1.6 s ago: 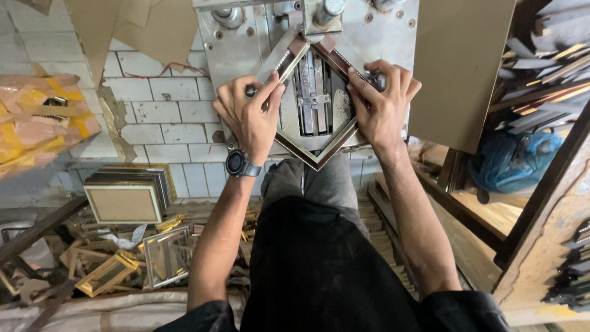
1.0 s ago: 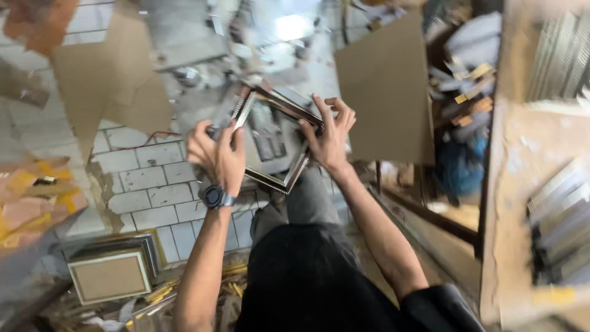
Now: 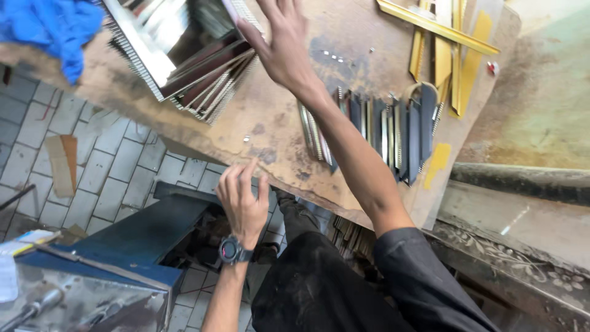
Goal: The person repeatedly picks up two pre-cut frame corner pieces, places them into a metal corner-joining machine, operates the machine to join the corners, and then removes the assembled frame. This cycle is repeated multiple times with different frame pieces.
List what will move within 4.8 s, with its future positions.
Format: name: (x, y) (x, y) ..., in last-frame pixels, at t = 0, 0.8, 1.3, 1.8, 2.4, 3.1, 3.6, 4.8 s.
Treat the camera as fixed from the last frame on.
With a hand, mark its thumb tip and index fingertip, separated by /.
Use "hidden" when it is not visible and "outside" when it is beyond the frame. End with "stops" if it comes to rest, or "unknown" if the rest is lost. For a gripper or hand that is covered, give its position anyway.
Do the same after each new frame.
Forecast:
assembled picture frame: (206, 131) (206, 47) (206, 47) (206, 47) hidden hidden hidden hidden
frame moulding strip: hidden hidden (312, 117) (292, 127) outside outside outside outside
frame moulding strip: (427, 120) (381, 107) (410, 107) (440, 132) (70, 322) (83, 293) (81, 292) (91, 292)
left hand: (263, 176)/(251, 161) (344, 139)/(320, 118) (319, 129)/(311, 124) (292, 157)/(286, 142) outside outside outside (195, 240)/(183, 249)

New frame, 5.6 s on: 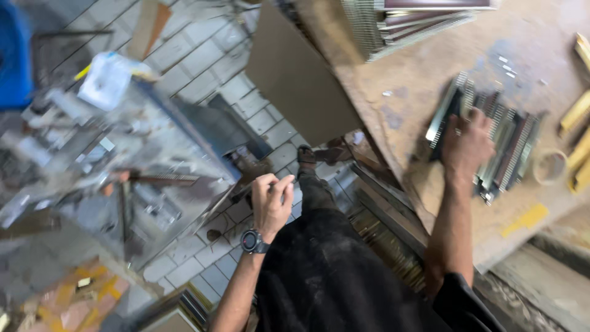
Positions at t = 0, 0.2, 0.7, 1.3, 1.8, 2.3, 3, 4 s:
frame moulding strip: (125, 221) (125, 221) (125, 221) (125, 221) (153, 239) (182, 238) (182, 238) hidden
frame moulding strip: (164, 180) (164, 180) (164, 180) (164, 180) (178, 206) (216, 214) (216, 214) hidden
frame moulding strip: hidden (461, 104) (475, 122) (225, 266) (142, 223) (139, 216) (144, 210) hidden
frame moulding strip: hidden hidden hidden (234, 238) (175, 183) (187, 186) (184, 181) hidden
left hand: (291, 184)/(291, 175) (265, 206)/(261, 198) (228, 245)/(224, 236) (191, 265)/(190, 262) (144, 249)/(132, 242) (148, 226)/(134, 220) (155, 222)/(141, 216) (159, 244)/(148, 242)
right hand: (450, 120)/(471, 112) (453, 122)/(467, 116) (472, 119)/(480, 121) (242, 241)/(237, 228) (199, 209)/(178, 206) (206, 197)/(194, 188) (193, 186)/(179, 179) (215, 189)/(202, 183)

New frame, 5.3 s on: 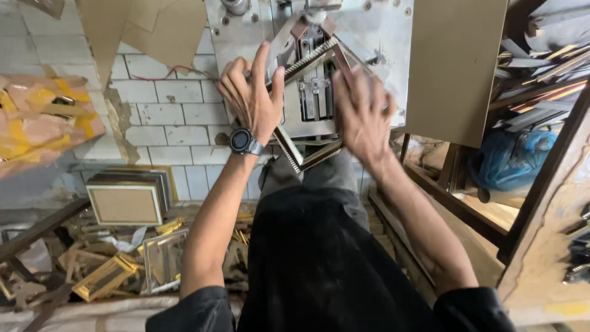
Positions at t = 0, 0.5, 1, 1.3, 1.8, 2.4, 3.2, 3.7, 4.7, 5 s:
assembled picture frame: (315, 103) (329, 126) (329, 116) (327, 127) (304, 145) outside outside stops
frame moulding strip: hidden hidden hidden hidden hidden outside outside (463, 165) (317, 69) (322, 59)
frame moulding strip: hidden hidden hidden hidden hidden hidden outside outside (373, 75) (372, 65)
left hand: (281, 78)/(265, 56) (290, 136)/(277, 117) (304, 98)/(300, 85) (303, 104)/(298, 92) (280, 155)/(258, 140) outside outside (434, 166)/(432, 152) (311, 89)/(311, 70) (314, 86)/(315, 68)
right hand: (337, 110)/(333, 80) (364, 121)/(374, 119) (365, 97)/(366, 82) (360, 106)/(359, 90) (346, 179)/(361, 171) outside outside outside (377, 85)/(377, 70) (379, 80)/(379, 64)

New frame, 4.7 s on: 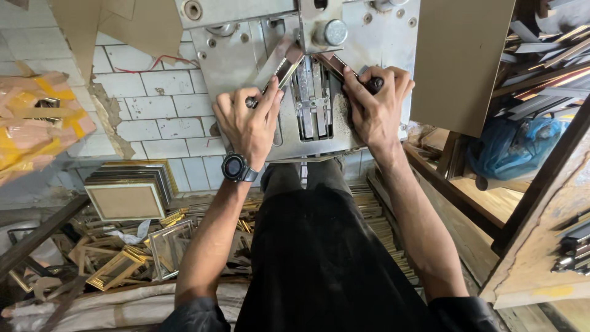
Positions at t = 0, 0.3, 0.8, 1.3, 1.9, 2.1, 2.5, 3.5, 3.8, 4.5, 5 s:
frame moulding strip: (279, 78) (284, 68) (291, 75) (329, 118) stops
frame moulding strip: (343, 76) (342, 66) (342, 73) (388, 104) stops
frame moulding strip: hidden hidden hidden hidden outside outside (518, 219) (316, 125) (324, 109) (324, 103) (324, 122)
frame moulding strip: hidden hidden hidden hidden outside outside (506, 228) (379, 144) (385, 108) (379, 98) (380, 118)
left hand: (279, 94)/(276, 77) (282, 90)/(280, 73) (284, 92)/(283, 78) (271, 99)/(264, 83) (560, 212)/outside outside (514, 210)/(535, 211) (307, 148)/(304, 138) (318, 127)/(318, 114) (321, 125)/(321, 111) (323, 133)/(321, 121)
right hand: (347, 87)/(345, 72) (348, 82)/(347, 66) (351, 90)/(348, 73) (439, 137)/(461, 129) outside outside (514, 214)/(497, 200) (383, 160)/(386, 152) (391, 130)/(391, 114) (381, 112)/(381, 97) (377, 122)/(381, 112)

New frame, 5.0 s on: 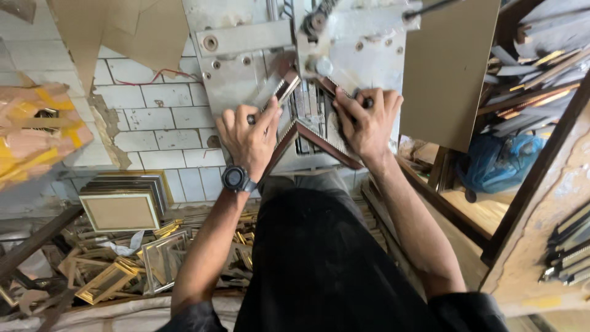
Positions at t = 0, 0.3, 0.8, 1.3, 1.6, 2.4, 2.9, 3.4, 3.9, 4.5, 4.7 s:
assembled picture frame: hidden hidden (320, 114) (320, 111) (317, 120) (302, 150) (319, 103) (320, 118) (310, 113) outside outside
frame moulding strip: (280, 148) (285, 123) hidden hidden hidden hidden hidden hidden hidden hidden hidden
frame moulding strip: (279, 95) (289, 86) hidden hidden hidden hidden hidden hidden hidden hidden hidden
frame moulding strip: (336, 95) (343, 77) hidden hidden hidden hidden hidden hidden hidden hidden hidden
left hand: (279, 107)/(275, 93) (306, 139)/(316, 121) (283, 104)/(275, 97) (291, 92)/(288, 78) (288, 99)/(285, 85) (264, 120)/(251, 102) (291, 91)/(284, 85) (290, 96)/(288, 83) (287, 110)/(260, 85) outside outside
right hand: (334, 99)/(337, 88) (334, 99)/(339, 87) (359, 98)/(359, 84) (345, 84)/(347, 69) (343, 92)/(345, 77) (327, 124)/(330, 117) (354, 85)/(356, 72) (346, 93)/(346, 77) (356, 134)/(386, 122) outside outside

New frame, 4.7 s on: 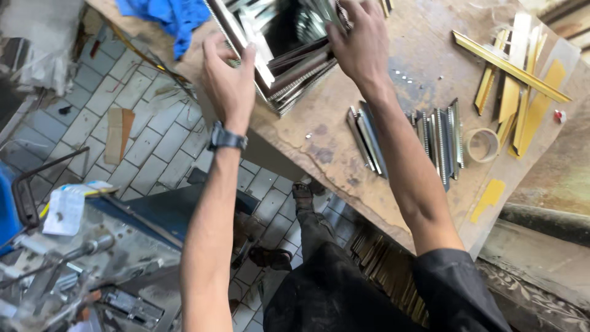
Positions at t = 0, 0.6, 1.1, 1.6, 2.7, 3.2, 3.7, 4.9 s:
assembled picture frame: (281, 32) (289, 49) stops
frame moulding strip: (360, 140) (341, 139) (311, 218) outside (77, 331) outside outside (136, 322)
frame moulding strip: (371, 140) (352, 135) (305, 176) (158, 294) (127, 285) (119, 286) (117, 298) (156, 278)
left hand: (254, 52)/(227, 40) (289, 173)/(272, 161) (271, 226)/(285, 217) outside (114, 327)/(96, 326) (106, 330)/(90, 330) outside (272, 236)/(256, 230)
right hand: (326, 26)/(341, 1) (342, 162)/(354, 147) (309, 187)/(309, 185) (179, 291)/(171, 284) (143, 282)/(130, 279) (135, 285)/(124, 282) (130, 297)/(125, 290) (382, 133)/(395, 121)

